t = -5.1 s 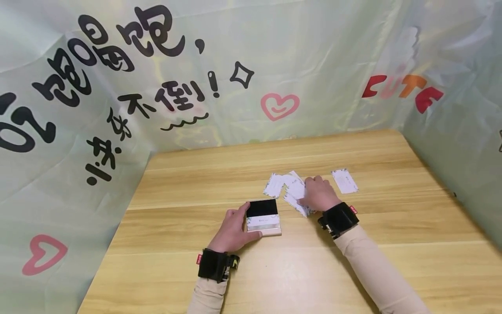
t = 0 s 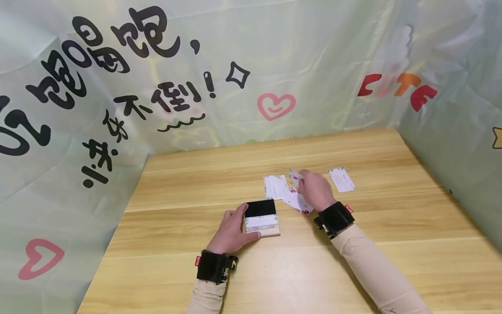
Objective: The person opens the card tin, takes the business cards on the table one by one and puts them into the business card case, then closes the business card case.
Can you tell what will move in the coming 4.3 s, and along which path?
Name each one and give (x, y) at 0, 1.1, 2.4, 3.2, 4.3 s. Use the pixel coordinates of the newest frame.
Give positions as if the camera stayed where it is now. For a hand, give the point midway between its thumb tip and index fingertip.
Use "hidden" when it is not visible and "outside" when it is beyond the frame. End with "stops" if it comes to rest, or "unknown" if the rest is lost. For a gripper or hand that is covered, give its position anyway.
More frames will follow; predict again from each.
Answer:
white business card with leafy corners: (297, 180) (265, 193) (261, 219) stops
white business card with floral corners: hidden hidden (298, 194) (291, 193) (285, 185)
right hand: (304, 181) (275, 194) (271, 218) (292, 196) (291, 190)

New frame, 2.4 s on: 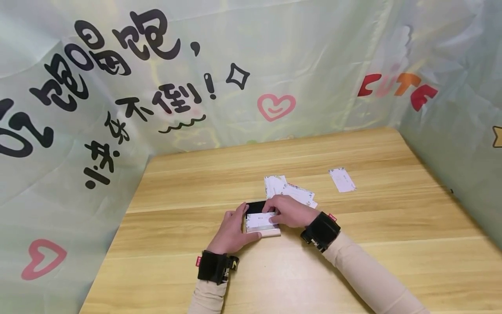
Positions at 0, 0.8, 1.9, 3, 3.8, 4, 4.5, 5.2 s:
white business card with floral corners: (298, 194) (292, 193) (286, 186) (263, 211) (260, 221) stops
business card with pink flowers: hidden hidden hidden (298, 196) (298, 196) (298, 196) (291, 195) (293, 186)
right hand: (271, 218) (292, 196) (291, 190) (271, 207) (268, 220) (269, 222) (297, 196) (303, 188)

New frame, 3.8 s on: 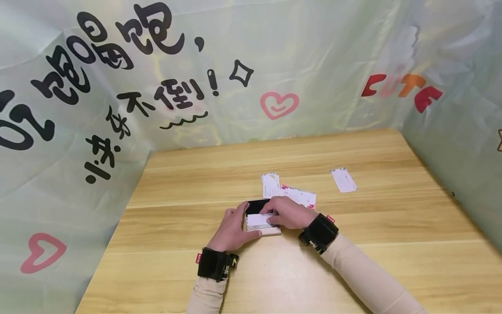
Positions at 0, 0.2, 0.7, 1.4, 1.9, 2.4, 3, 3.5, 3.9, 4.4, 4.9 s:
business card with pink flowers: (299, 196) (299, 196) (293, 194) (295, 185) (300, 185) (281, 199) (269, 197) (264, 200) (263, 210) (261, 215) (260, 219)
right hand: (269, 219) (270, 221) (298, 195) (305, 188) (305, 195) (289, 204) (283, 200) (276, 199) (273, 205) (269, 213) (271, 217)

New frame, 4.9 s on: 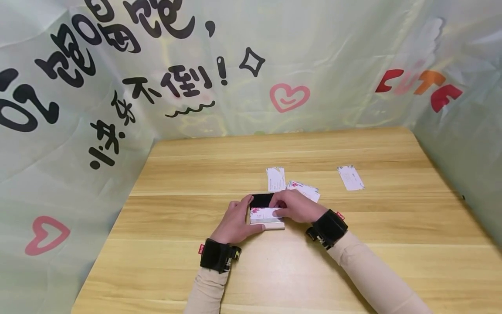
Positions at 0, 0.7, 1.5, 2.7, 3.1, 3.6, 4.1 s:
business card with pink flowers: (304, 191) (300, 191) (309, 181) (268, 205) (268, 210) (266, 212) (265, 213)
right hand: (277, 213) (308, 192) (318, 179) (277, 204) (275, 208) (276, 213) (280, 214)

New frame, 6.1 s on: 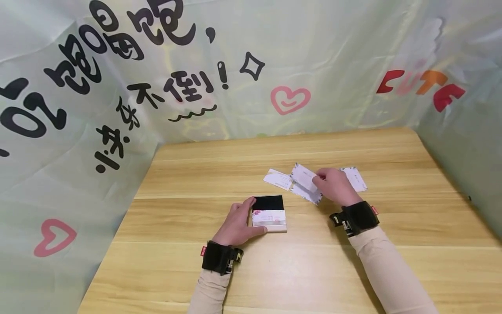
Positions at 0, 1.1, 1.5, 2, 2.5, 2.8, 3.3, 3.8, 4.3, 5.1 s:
white business card with leafy corners: (305, 178) (270, 207) (268, 210) (269, 213) stops
right hand: (320, 182) (281, 204) (277, 207) (278, 213) (280, 213) (281, 215) (282, 210) (313, 196) (314, 198) (313, 184)

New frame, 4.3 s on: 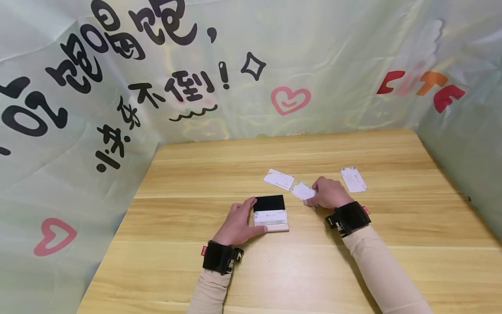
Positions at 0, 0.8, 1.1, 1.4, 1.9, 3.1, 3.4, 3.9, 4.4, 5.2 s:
white business card with leafy corners: (305, 192) (307, 184) (300, 177) (279, 189) (270, 214) stops
white business card with faint print: (278, 179) (278, 179) (278, 179) (278, 179) (278, 179) (278, 179) (278, 179) (278, 179) (284, 182) (273, 197)
right hand: (314, 198) (314, 184) (307, 178) (290, 189) (281, 209) (281, 216) (282, 206) (292, 183) (300, 185) (288, 199)

